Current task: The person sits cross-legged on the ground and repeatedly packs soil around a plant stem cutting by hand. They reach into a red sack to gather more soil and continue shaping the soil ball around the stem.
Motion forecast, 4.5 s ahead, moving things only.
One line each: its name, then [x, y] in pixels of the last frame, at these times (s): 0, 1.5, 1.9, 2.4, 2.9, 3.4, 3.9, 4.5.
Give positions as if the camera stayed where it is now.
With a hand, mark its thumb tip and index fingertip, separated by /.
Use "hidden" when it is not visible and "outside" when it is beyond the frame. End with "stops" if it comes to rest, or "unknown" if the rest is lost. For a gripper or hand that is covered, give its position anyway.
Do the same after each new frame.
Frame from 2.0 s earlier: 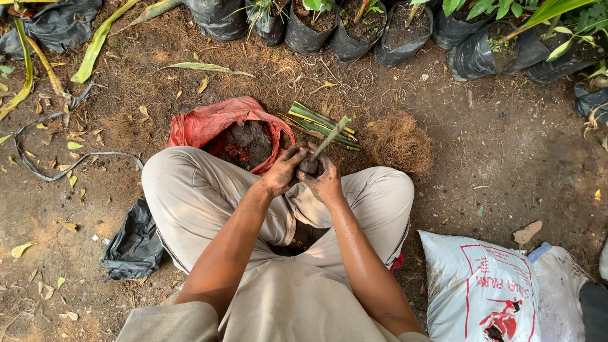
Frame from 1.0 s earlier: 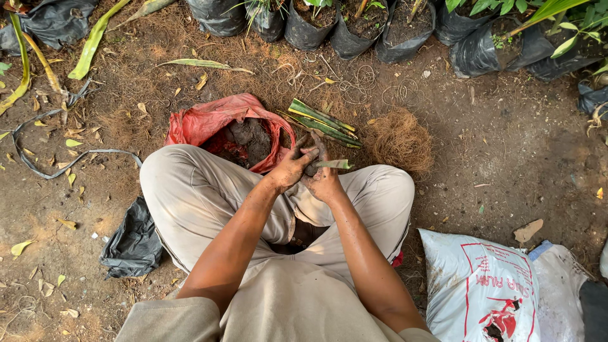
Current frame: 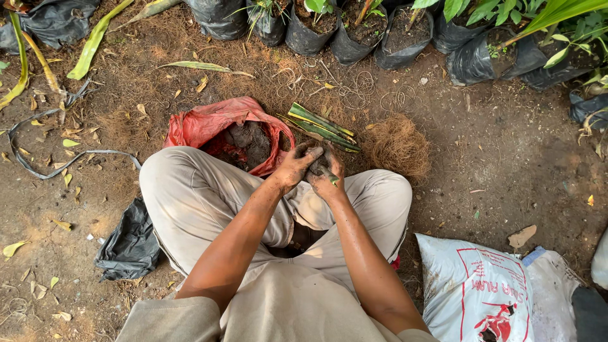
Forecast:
left hand: [318, 149]/[318, 143] [314, 145]/[315, 147] [320, 158]/[321, 152] [309, 145]/[319, 145] [316, 155]/[307, 146] [311, 145]/[313, 144] [317, 161]/[322, 158] [307, 153]/[317, 149]
right hand: [305, 166]/[313, 148] [303, 169]/[318, 143] [305, 175]/[315, 141] [302, 169]/[321, 137] [303, 173]/[311, 155] [301, 173]/[315, 147] [297, 180]/[306, 158] [298, 175]/[318, 150]

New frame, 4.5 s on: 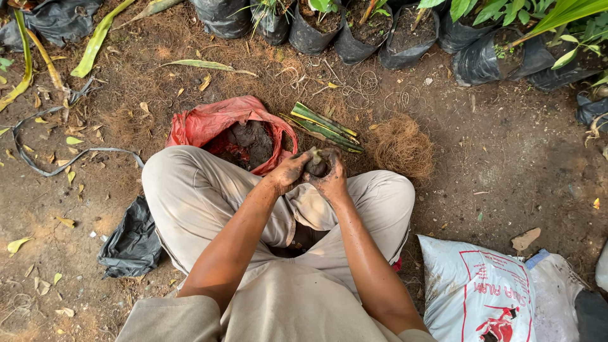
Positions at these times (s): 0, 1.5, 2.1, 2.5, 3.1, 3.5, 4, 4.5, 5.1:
left hand: [310, 152]/[319, 148] [315, 159]/[320, 165] [311, 159]/[317, 170] [310, 155]/[317, 164] [318, 159]/[321, 153] [317, 157]/[314, 153] [318, 155]/[320, 155] [317, 154]/[313, 153] [319, 166]/[324, 162]
right hand: [301, 174]/[321, 149] [299, 173]/[308, 155] [298, 181]/[306, 156] [296, 172]/[306, 154] [299, 177]/[309, 156] [302, 171]/[310, 155] [302, 172]/[309, 154] [299, 170]/[312, 153] [303, 181]/[308, 163]

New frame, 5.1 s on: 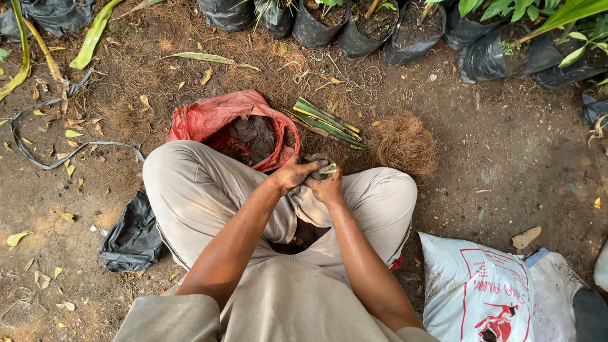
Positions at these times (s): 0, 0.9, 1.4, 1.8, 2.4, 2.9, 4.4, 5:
soil ball with green leaf cutting: [320, 171] [317, 161] [318, 160] [319, 156] [321, 165] [317, 160] [322, 147] [320, 145]
left hand: [320, 162]/[325, 158] [310, 151]/[317, 152] [315, 148]/[322, 155] [310, 141]/[313, 147] [317, 151]/[324, 158] [312, 145]/[318, 147] [327, 134]/[330, 136] [316, 126]/[316, 131]
right hand: [304, 176]/[310, 159] [301, 167]/[320, 136] [302, 166]/[315, 144] [304, 166]/[320, 141] [305, 168]/[315, 157] [303, 168]/[318, 144] [306, 152]/[326, 124] [305, 153]/[330, 122]

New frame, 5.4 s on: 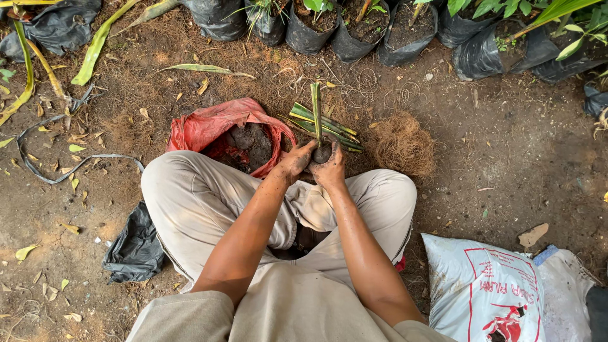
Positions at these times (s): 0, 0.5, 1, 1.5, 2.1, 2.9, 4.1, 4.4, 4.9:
left hand: [317, 138]/[310, 143] [310, 133]/[318, 139] [317, 145]/[321, 150] [313, 141]/[325, 146] [317, 141]/[322, 133] [326, 148]/[323, 129] [324, 146]/[324, 129] [327, 158]/[317, 130] [328, 160]/[323, 133]
right hand: [307, 156]/[322, 135] [306, 159]/[326, 126] [312, 157]/[326, 136] [310, 154]/[337, 130] [331, 140]/[339, 122] [340, 141]/[335, 122] [348, 137]/[329, 132] [345, 138]/[327, 133] [341, 140]/[329, 136]

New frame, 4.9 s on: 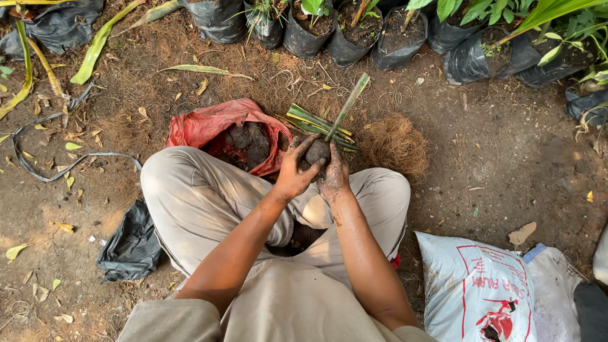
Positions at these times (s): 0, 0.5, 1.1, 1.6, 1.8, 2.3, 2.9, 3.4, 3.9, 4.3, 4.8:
soil ball with green leaf cutting: [317, 151] [319, 151] [323, 154] [330, 158] [331, 156] [327, 161] [327, 163] [314, 161] [314, 162] [319, 162] [321, 159]
left hand: [323, 162]/[318, 136] [318, 156]/[317, 137] [321, 162]/[318, 141] [331, 177]/[330, 144] [331, 173]/[329, 140] [328, 180]/[319, 148] [326, 183]/[322, 148] [320, 181]/[313, 142] [316, 180]/[311, 148] [320, 185]/[315, 132] [325, 179]/[319, 144]
right hand: [336, 143]/[324, 139] [336, 143]/[323, 138] [339, 142]/[326, 133] [342, 146]/[322, 140] [342, 146]/[325, 137] [339, 148]/[327, 134] [338, 148]/[324, 135] [326, 152]/[320, 138] [323, 152]/[319, 133] [323, 156]/[319, 137] [327, 149]/[323, 131]

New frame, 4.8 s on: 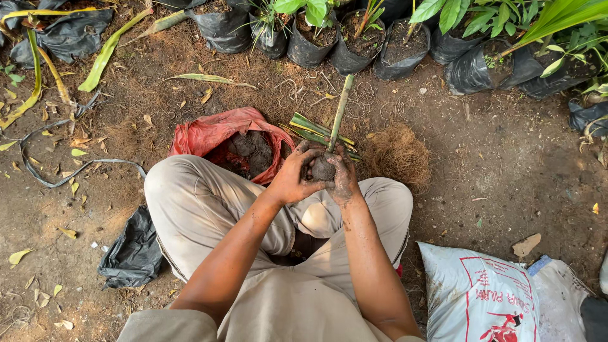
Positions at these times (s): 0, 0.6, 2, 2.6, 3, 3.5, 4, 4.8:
left hand: [327, 187]/[322, 152] [310, 149]/[318, 152] [320, 161]/[326, 157] [316, 160]/[323, 157] [305, 151]/[314, 155] [312, 157]/[322, 158] [308, 154]/[312, 156] [315, 163]/[322, 168]
right hand: [330, 158]/[325, 139] [309, 171]/[329, 136] [313, 173]/[317, 157] [304, 176]/[320, 153] [304, 172]/[318, 150] [306, 175]/[323, 153] [299, 183]/[320, 149] [305, 186]/[317, 160]

